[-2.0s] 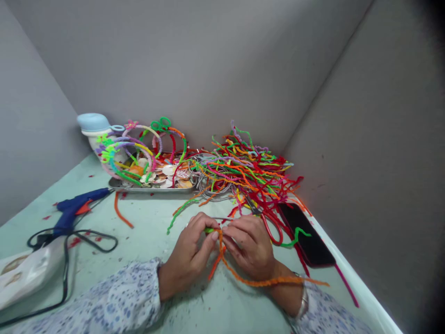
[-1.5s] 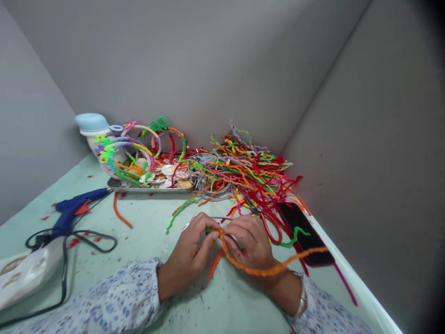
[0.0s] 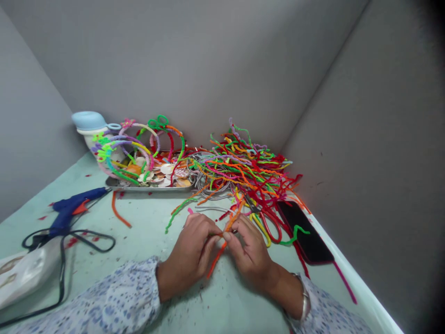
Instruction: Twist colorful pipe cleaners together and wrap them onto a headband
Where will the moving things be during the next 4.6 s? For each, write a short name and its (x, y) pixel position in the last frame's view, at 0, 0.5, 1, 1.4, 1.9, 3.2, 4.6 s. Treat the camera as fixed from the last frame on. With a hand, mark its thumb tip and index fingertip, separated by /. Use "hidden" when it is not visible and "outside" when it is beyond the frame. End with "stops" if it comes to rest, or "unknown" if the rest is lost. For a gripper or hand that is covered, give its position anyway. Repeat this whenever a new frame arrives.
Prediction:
long orange pipe cleaner: (235, 217) (230, 216) (228, 212) (222, 205) (224, 205) (222, 207) (224, 225)
left hand: (217, 237)/(223, 240) (217, 237)/(223, 239) (218, 238)/(223, 240) (212, 227)/(215, 228) (213, 229)/(217, 231) (214, 232)/(218, 234) (215, 234)/(219, 237)
right hand: (230, 233)/(227, 240) (229, 230)/(229, 239) (228, 229)/(229, 239) (227, 228)/(229, 222) (226, 228)/(222, 227) (225, 229)/(221, 229) (225, 228)/(223, 236)

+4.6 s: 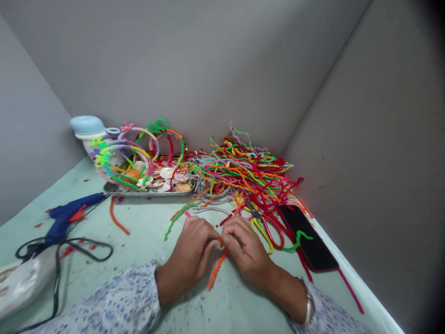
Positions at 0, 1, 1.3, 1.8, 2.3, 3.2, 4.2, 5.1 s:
long orange pipe cleaner: (225, 232) (221, 244) (223, 249) (223, 260) (233, 243) (256, 288) (255, 235) (238, 220)
thin partly wrapped headband: (213, 229) (214, 224) (213, 222) (207, 215) (206, 214) (215, 231) stops
left hand: (216, 241)/(220, 244) (207, 229)/(213, 227) (207, 227)/(213, 226) (199, 222)/(204, 219) (197, 220)/(202, 217) (213, 239)/(221, 238) (215, 242)/(223, 242) (213, 239)/(220, 240)
right hand: (226, 235)/(224, 244) (219, 245)/(215, 239) (225, 251)/(217, 238) (230, 296)/(225, 260) (210, 282)/(201, 274) (227, 239)/(223, 236) (225, 242)/(224, 236) (229, 239)/(228, 244)

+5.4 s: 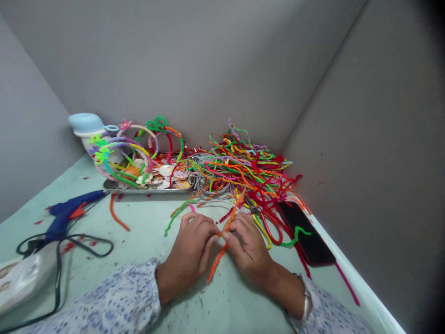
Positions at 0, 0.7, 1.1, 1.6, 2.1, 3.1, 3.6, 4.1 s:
long orange pipe cleaner: (233, 212) (227, 214) (226, 214) (225, 212) (222, 208) (217, 211) (217, 207) (219, 208)
right hand: (228, 232)/(228, 239) (229, 230)/(225, 238) (228, 230)/(226, 236) (229, 230)/(228, 230) (226, 232)/(221, 229) (225, 230)/(220, 229) (226, 232)/(222, 231) (226, 232)/(222, 232)

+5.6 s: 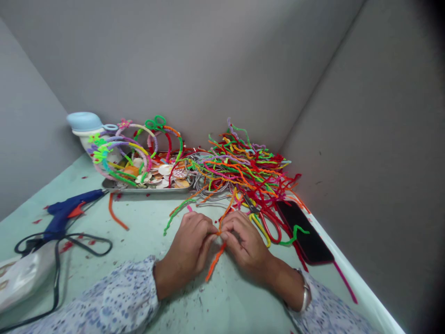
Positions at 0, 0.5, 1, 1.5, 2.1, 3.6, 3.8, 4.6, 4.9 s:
long orange pipe cleaner: (224, 215) (225, 214) (219, 209) (218, 205) (220, 231) (235, 263) (236, 267) (253, 262) (249, 216)
left hand: (213, 236)/(218, 238) (214, 235)/(219, 237) (211, 228)/(217, 228) (205, 220)/(210, 222) (203, 219)/(208, 220) (211, 229)/(215, 227) (212, 229)/(215, 230) (212, 229)/(216, 232) (213, 230)/(217, 235)
right hand: (225, 232)/(223, 238) (225, 232)/(224, 235) (228, 221)/(224, 217) (223, 231)/(217, 219) (217, 240)/(214, 226) (221, 229)/(219, 224) (220, 230)/(218, 225) (225, 227)/(221, 226) (222, 228)/(222, 227)

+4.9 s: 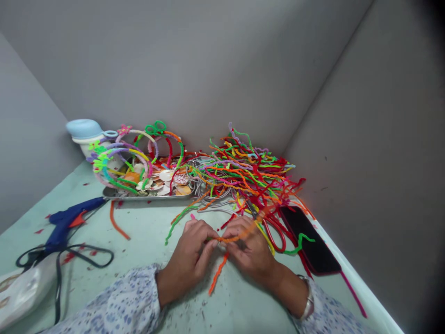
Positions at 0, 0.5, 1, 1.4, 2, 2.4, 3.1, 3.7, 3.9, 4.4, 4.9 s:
long orange pipe cleaner: (253, 226) (247, 220) (237, 217) (233, 215) (230, 215) (225, 210) (223, 212) (220, 214) (218, 213) (219, 215) (222, 216)
right hand: (225, 240)/(225, 238) (223, 242)/(224, 238) (225, 238)/(227, 244) (227, 235)/(229, 245) (227, 234)/(231, 247) (229, 237)/(231, 231) (224, 240)/(224, 238) stops

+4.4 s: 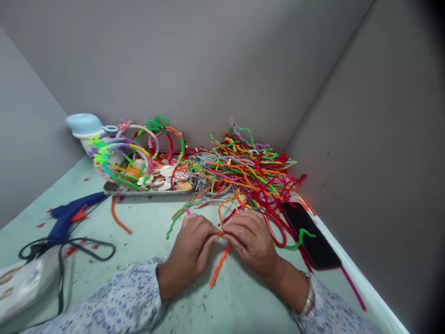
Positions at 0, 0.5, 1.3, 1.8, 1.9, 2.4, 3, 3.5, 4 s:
long orange pipe cleaner: (220, 210) (223, 211) (230, 213) (231, 215) (231, 215) (228, 227) (225, 224) (226, 245) (225, 223)
thin partly wrapped headband: (213, 227) (213, 227) (214, 227) (214, 227) (214, 227) (217, 229) (217, 224) (213, 220) (207, 215)
left hand: (216, 236)/(221, 239) (215, 235)/(221, 237) (215, 238)/(222, 241) (215, 238)/(221, 241) (215, 238)/(222, 241) (215, 237)/(221, 234) (207, 228)/(213, 231) (203, 226)/(208, 226) (197, 221)/(202, 218)
right hand: (226, 234)/(224, 230) (227, 233)/(223, 232) (228, 233)/(226, 237) (227, 233)/(225, 238) (228, 233)/(226, 238) (231, 230)/(226, 231) (233, 235)/(228, 225) (235, 255)/(226, 241) (217, 254)/(209, 237)

